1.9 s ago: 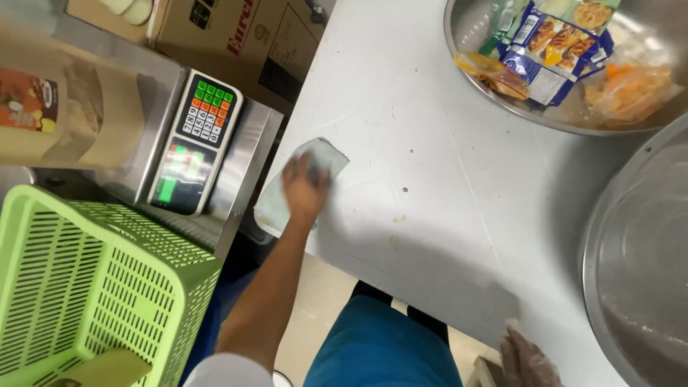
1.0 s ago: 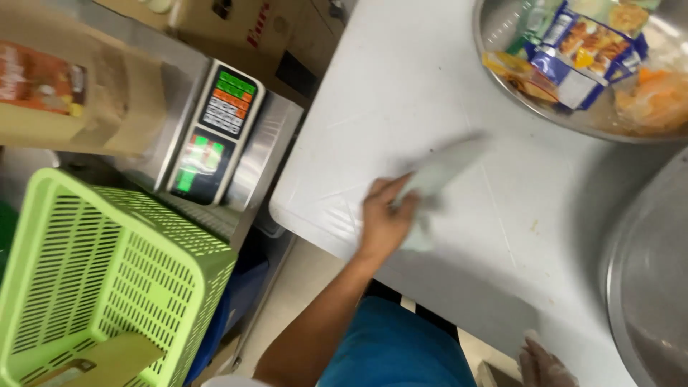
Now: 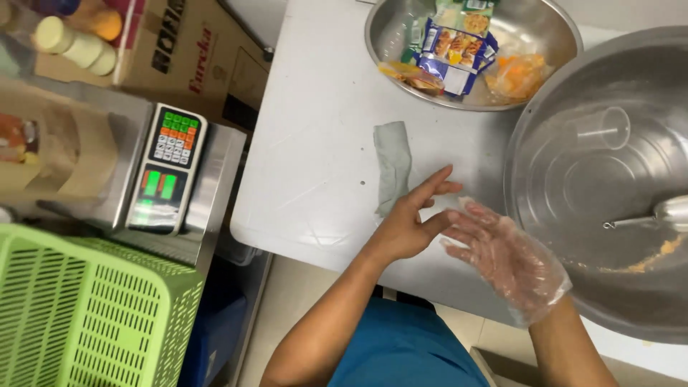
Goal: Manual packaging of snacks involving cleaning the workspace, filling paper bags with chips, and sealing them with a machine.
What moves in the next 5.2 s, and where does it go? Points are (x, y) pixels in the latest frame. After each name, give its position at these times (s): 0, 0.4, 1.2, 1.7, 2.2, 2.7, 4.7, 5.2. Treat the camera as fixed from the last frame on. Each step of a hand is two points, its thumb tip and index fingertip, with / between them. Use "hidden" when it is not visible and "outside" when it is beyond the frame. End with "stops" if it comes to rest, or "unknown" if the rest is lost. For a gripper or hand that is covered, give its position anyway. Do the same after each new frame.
small glass jar of orange powder: hidden (9, 42) (9, 42) (9, 42) (9, 42) (9, 42) outside outside
clear plastic glove: (507, 260) (516, 288) (503, 322) (494, 317) (498, 286) (450, 153) hidden hidden
left hand: (454, 218)/(451, 169) (449, 242)/(438, 178) (476, 287)/(502, 241) (434, 271)/(424, 222) (430, 262)/(416, 221) (378, 155)/(354, 135) (20, 3)/outside outside
right hand: (509, 224)/(468, 205) (524, 260)/(473, 235) (489, 305)/(446, 268) (516, 324)/(465, 290) (530, 293)/(494, 267) (515, 164)/(516, 159) unknown

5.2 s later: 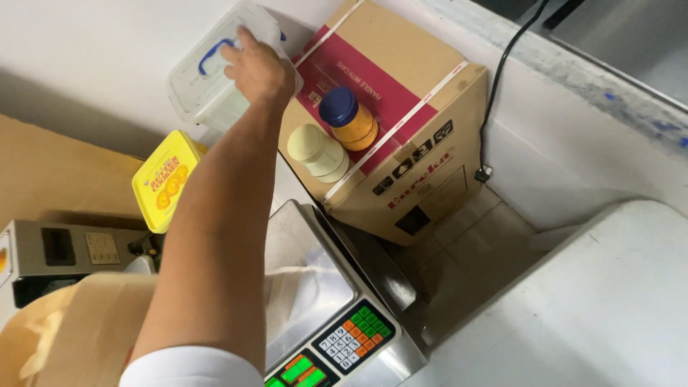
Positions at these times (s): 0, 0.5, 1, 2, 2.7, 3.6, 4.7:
small glass jar of orange powder: (376, 157) outside outside outside outside outside outside
gold jar lid: (362, 148) hidden outside outside outside hidden hidden
left hand: (268, 57)/(242, 32) (673, 251)/(675, 230) outside outside outside outside outside

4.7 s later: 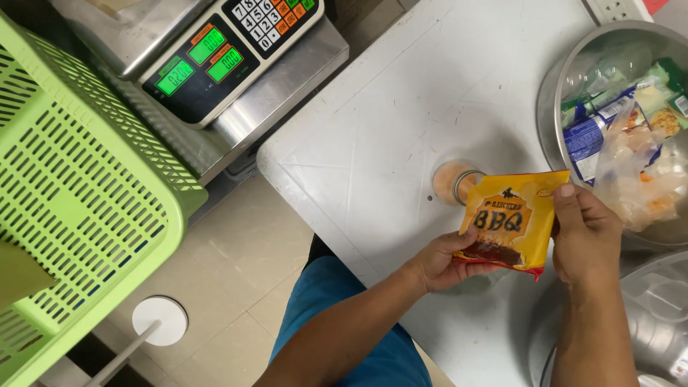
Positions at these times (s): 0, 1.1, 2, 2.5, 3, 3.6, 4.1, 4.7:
yellow BBQ seasoning packet: (509, 220) (515, 211) (513, 202) (505, 199) stops
left hand: (477, 228)/(497, 234) (492, 234)/(503, 240) (469, 175)/(479, 179) (465, 176)/(473, 176) (463, 175)/(475, 175) (447, 180)/(467, 164) (456, 173)/(467, 158) (450, 176)/(468, 156)
right hand: (564, 185)/(548, 188) (509, 251)/(549, 236) (538, 231)/(573, 200) (549, 225)/(555, 203) (548, 225)/(549, 205) stops

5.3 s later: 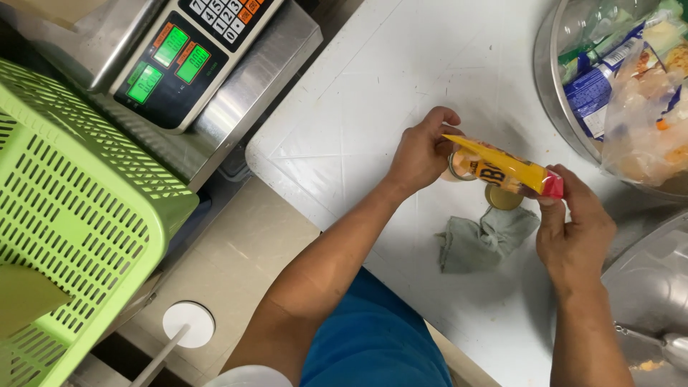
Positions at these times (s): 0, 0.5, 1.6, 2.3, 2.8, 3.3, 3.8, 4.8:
yellow BBQ seasoning packet: (502, 169) (495, 176) (503, 164) (503, 165) (502, 166) (498, 168) (503, 167) (510, 183)
left hand: (446, 143)/(456, 126) (445, 150)/(456, 129) (449, 140)/(457, 123) (451, 139)/(455, 124) (452, 143)/(457, 120) (446, 143)/(458, 116) (464, 189)/(457, 129) (489, 170)/(488, 134)
right hand: (548, 193)/(556, 169) (516, 203)/(543, 171) (550, 194)/(546, 186) (534, 195)/(547, 199) (531, 199)/(541, 196) (541, 200)/(541, 199) (541, 205)/(541, 207) (526, 207)/(535, 204)

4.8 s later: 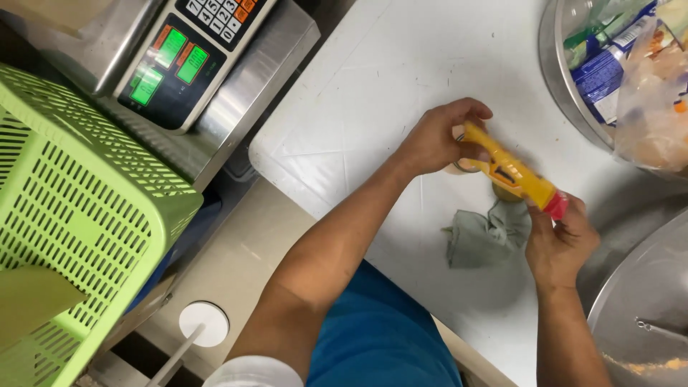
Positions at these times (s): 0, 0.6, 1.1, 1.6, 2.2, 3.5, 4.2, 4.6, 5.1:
yellow BBQ seasoning packet: (513, 172) (517, 171) (512, 169) (502, 161) (497, 163) (504, 155) (507, 151) (510, 146) (510, 145)
left hand: (489, 159)/(488, 121) (486, 144)/(499, 137) (488, 150)/(490, 137) (462, 141)/(474, 137) (462, 143)/(472, 137) (470, 136)/(475, 134) (472, 136)/(475, 131) (471, 145)/(454, 99) (472, 163)/(450, 119)
right hand: (530, 197)/(540, 193) (533, 193)/(542, 185) (539, 191)/(543, 184) (548, 188)/(558, 177) (548, 192)/(561, 179) (546, 174)/(548, 165) (522, 181)/(546, 158) (532, 171)/(546, 161) (527, 174)/(544, 170)

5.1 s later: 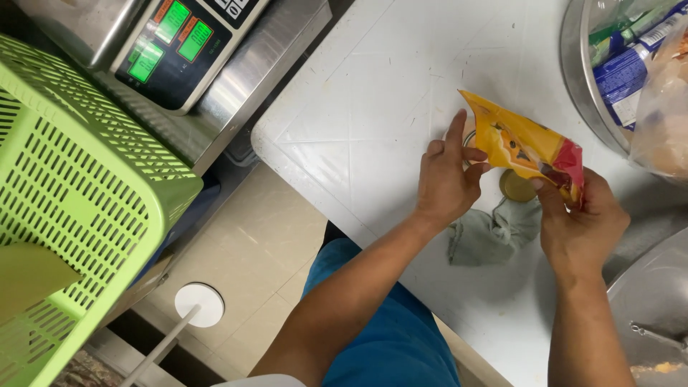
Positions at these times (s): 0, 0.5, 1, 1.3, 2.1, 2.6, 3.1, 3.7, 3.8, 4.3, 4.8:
small glass jar of orange powder: (471, 142) (471, 142) (471, 142) (471, 142) (471, 142) (471, 142) (469, 156) (498, 149) (493, 149) (518, 139) (523, 130)
yellow BBQ seasoning packet: (523, 146) (527, 144) (523, 142) (513, 155) (511, 146) (507, 161) (496, 163) (521, 163) (512, 164) (610, 144) outside
left hand: (483, 163)/(463, 116) (486, 164)/(459, 119) (467, 163)/(462, 129) (464, 140)/(447, 103) (459, 116)/(465, 78) (460, 118)/(467, 76) (474, 182)/(470, 125) (483, 177)/(469, 111) stops
right hand: (539, 178)/(558, 175) (540, 176)/(559, 170) (541, 178)/(557, 164) (546, 182)/(557, 169) (542, 182)/(555, 176) (560, 205)/(554, 181) (550, 207)/(547, 183) (555, 212)/(561, 198) (544, 199)/(549, 194) (579, 177)/(586, 179) (582, 167)/(597, 165)

